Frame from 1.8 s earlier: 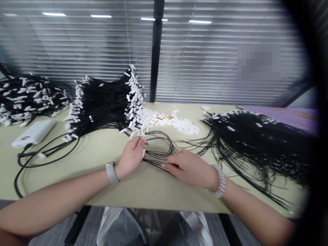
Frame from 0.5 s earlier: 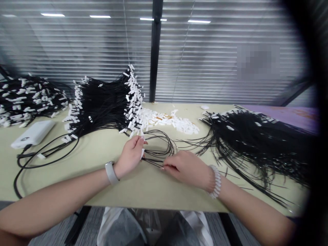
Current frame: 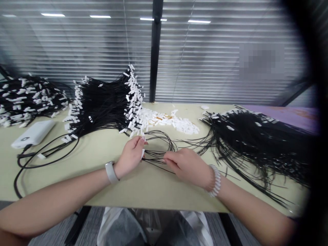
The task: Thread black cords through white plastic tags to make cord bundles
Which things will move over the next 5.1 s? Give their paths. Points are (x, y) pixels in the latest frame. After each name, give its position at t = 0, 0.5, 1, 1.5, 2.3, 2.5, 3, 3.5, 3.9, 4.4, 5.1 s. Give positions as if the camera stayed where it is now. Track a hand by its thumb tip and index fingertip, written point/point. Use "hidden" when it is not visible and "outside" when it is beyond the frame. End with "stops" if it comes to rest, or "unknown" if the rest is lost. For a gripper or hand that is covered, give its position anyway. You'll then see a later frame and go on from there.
small bundle of black cords with white tags: (159, 149) (159, 149) (158, 149) (156, 145) (156, 145) (156, 145) (160, 145) (162, 144) stops
left hand: (145, 137)/(148, 144) (144, 137)/(147, 143) (143, 136)/(146, 143) (139, 133)/(143, 139) (139, 133)/(143, 139) (142, 135)/(145, 141) (147, 139)/(149, 146) (148, 140)/(149, 148) (148, 141)/(150, 148) stops
right hand: (166, 159)/(169, 164) (167, 164)/(168, 167) (171, 159)/(173, 163) (174, 158)/(177, 163) (172, 155)/(174, 158) (165, 161)/(160, 161) (159, 164)/(153, 164) (158, 161)/(154, 166) (155, 162)/(161, 173) (154, 161)/(156, 169) (154, 162)/(154, 169)

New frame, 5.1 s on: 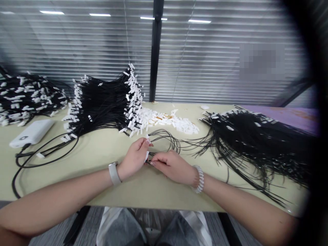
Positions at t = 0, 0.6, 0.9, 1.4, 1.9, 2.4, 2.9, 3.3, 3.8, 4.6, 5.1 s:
small bundle of black cords with white tags: (163, 144) (161, 148) (164, 150) (164, 160) (164, 160) (165, 162) (164, 165) (165, 168) (160, 146) (158, 146) (155, 137)
left hand: (150, 139)/(152, 146) (147, 137)/(150, 144) (148, 139)/(152, 146) (152, 144)/(151, 154) (151, 144)/(153, 152) (153, 145)/(154, 154) (154, 148)/(155, 156) (156, 151)/(157, 158) (144, 135)/(147, 141) (142, 134)/(146, 140) unknown
right hand: (154, 162)/(153, 169) (184, 137)/(181, 135) (203, 125)/(204, 111) (165, 152)/(162, 154) (171, 147)/(167, 149) (168, 148)/(168, 150) (165, 151)/(166, 154) (165, 153)/(164, 156) (178, 142)/(185, 148) (171, 160)/(173, 166) (161, 170)/(168, 178)

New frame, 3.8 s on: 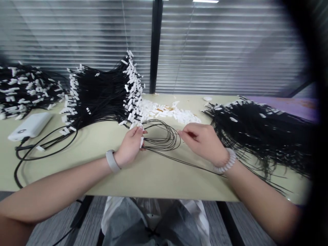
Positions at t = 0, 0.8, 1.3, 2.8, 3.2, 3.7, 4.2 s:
small bundle of black cords with white tags: (161, 138) (158, 138) (155, 129) (165, 154) (165, 156) stops
right hand: (180, 134)/(187, 140) (172, 152)/(174, 157) (162, 162)/(169, 169) (169, 145)/(164, 146) (169, 142)/(168, 144) (168, 144)/(165, 145) (168, 146)/(166, 146)

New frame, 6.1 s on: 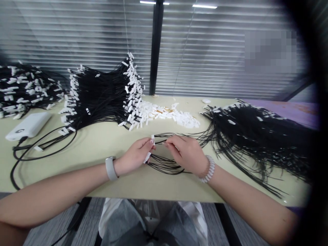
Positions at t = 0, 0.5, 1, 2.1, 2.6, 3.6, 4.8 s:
small bundle of black cords with white tags: (164, 158) (164, 159) (164, 161) (164, 164) (161, 147) (154, 138) (166, 152)
left hand: (155, 139)/(155, 149) (155, 140)/(156, 150) (156, 141)/(155, 152) (157, 145)/(159, 154) (148, 132)/(150, 140) (141, 127)/(144, 135) (151, 135)/(152, 145)
right hand: (169, 145)/(167, 145) (168, 145)/(166, 147) (166, 148)/(165, 149) (164, 148)/(164, 150) (167, 143)/(169, 139) (174, 144)/(176, 144) (176, 134)/(170, 133)

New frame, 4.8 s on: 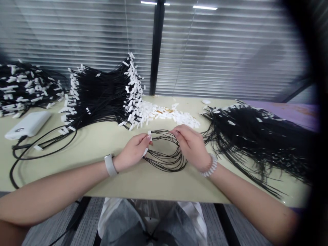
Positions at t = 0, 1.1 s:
small bundle of black cords with white tags: (166, 152) (165, 159)
left hand: (151, 135)/(152, 145) (154, 141)/(154, 149)
right hand: (176, 134)/(170, 133) (167, 145)/(167, 148)

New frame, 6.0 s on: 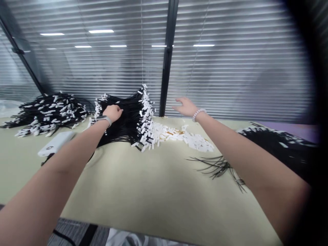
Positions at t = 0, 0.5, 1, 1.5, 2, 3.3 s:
small bundle of black cords with white tags: (125, 109) (122, 104) (120, 99) (123, 94) (129, 86) (127, 111)
right hand: (173, 107)/(175, 100) (185, 112)/(187, 103) (179, 115)/(180, 108) (174, 119)/(173, 113) (156, 118)/(158, 89) (168, 110)/(172, 107)

